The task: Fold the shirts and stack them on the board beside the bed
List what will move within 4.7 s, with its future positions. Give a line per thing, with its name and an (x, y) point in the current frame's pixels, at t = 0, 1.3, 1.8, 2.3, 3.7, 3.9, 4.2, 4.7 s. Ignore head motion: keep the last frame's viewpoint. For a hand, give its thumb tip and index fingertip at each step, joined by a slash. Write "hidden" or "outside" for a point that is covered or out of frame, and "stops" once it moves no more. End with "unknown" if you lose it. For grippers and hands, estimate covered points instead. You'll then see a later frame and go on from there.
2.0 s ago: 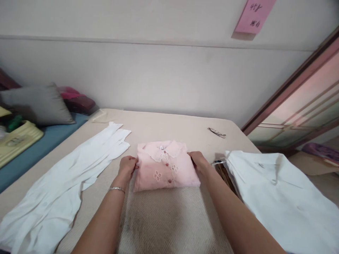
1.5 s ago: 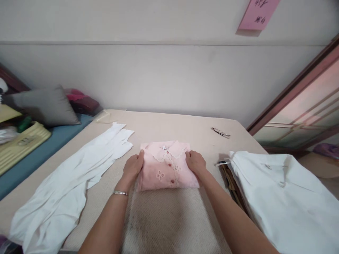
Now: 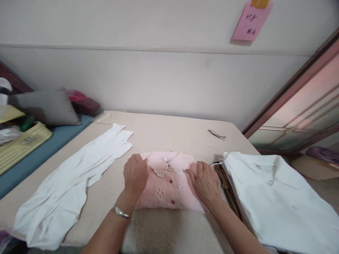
pink buttoned shirt: (167, 181) (187, 196) (265, 191) (258, 190) (265, 184) (262, 186) (257, 184) (255, 185)
left hand: (145, 162)/(141, 159) (181, 173)/(177, 167) (269, 185)/(257, 176) (267, 195)/(252, 187) (316, 247)/(301, 215) (310, 248)/(306, 219) (308, 248)/(307, 220) (307, 249)/(300, 219)
right hand: (187, 170)/(194, 166) (227, 176)/(224, 173) outside (320, 191)/(318, 189) outside outside (321, 182)/(319, 182) (323, 188)/(318, 189)

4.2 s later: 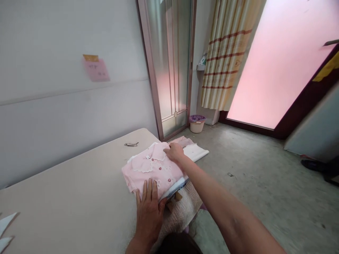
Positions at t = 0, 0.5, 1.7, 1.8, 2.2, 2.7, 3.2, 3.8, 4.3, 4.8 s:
right hand: (166, 150)/(169, 149) (170, 152)/(173, 152) (126, 181)/(130, 180) (124, 181)/(128, 180) (87, 242)/(92, 237) unknown

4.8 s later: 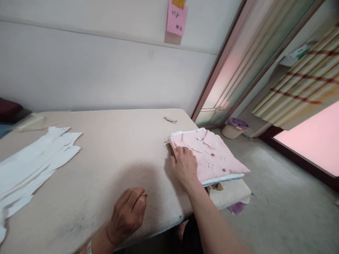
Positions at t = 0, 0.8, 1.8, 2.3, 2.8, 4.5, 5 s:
white band-collar shirt: (33, 167) (33, 167) (33, 167) (33, 167) (33, 167) (79, 189) (77, 195)
left hand: (144, 197)/(146, 202) (140, 191)/(140, 197) (181, 146)/(177, 154) (177, 148)/(176, 151) (146, 160)/(146, 161) (67, 163)/(68, 162) (99, 166)/(110, 158)
right hand: (173, 156)/(176, 154) (148, 176)/(150, 175) (191, 166)/(189, 168) (187, 167)/(189, 169) (170, 165)/(172, 166) (139, 188)/(142, 189) (132, 183)/(127, 177)

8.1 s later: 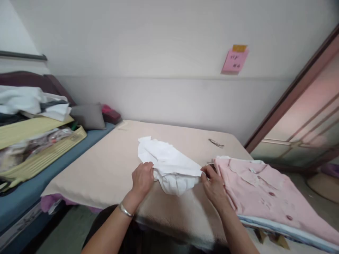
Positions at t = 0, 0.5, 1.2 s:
white band-collar shirt: (169, 166) (157, 226) hidden
left hand: (150, 167)/(153, 168) (85, 111)/(92, 118) unknown
right hand: (201, 171)/(201, 173) (254, 118)/(257, 143) unknown

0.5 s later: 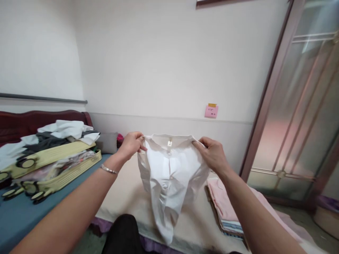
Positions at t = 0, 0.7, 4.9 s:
white band-collar shirt: (169, 180) (174, 223) (161, 204)
left hand: (144, 139)/(146, 141) (131, 126)/(125, 136) (113, 176)/(93, 191)
right hand: (193, 143)/(198, 150) (213, 159)/(220, 165) unknown

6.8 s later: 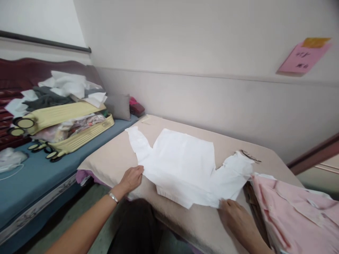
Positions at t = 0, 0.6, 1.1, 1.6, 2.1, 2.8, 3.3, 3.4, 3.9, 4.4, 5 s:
white band-collar shirt: (184, 167) (177, 167) (167, 165) (168, 167) (173, 168) (182, 165) (180, 163) (178, 167) (184, 169) (182, 169) (180, 171)
right hand: (228, 209)/(220, 207) (171, 155)/(174, 159) (156, 142)/(158, 139) (156, 143)/(159, 139) (166, 136)/(167, 136) (173, 139)/(176, 136) (162, 140)/(162, 141) (178, 134)/(176, 135) (204, 138)/(204, 138) (177, 138)/(177, 137) (171, 143)/(174, 141)

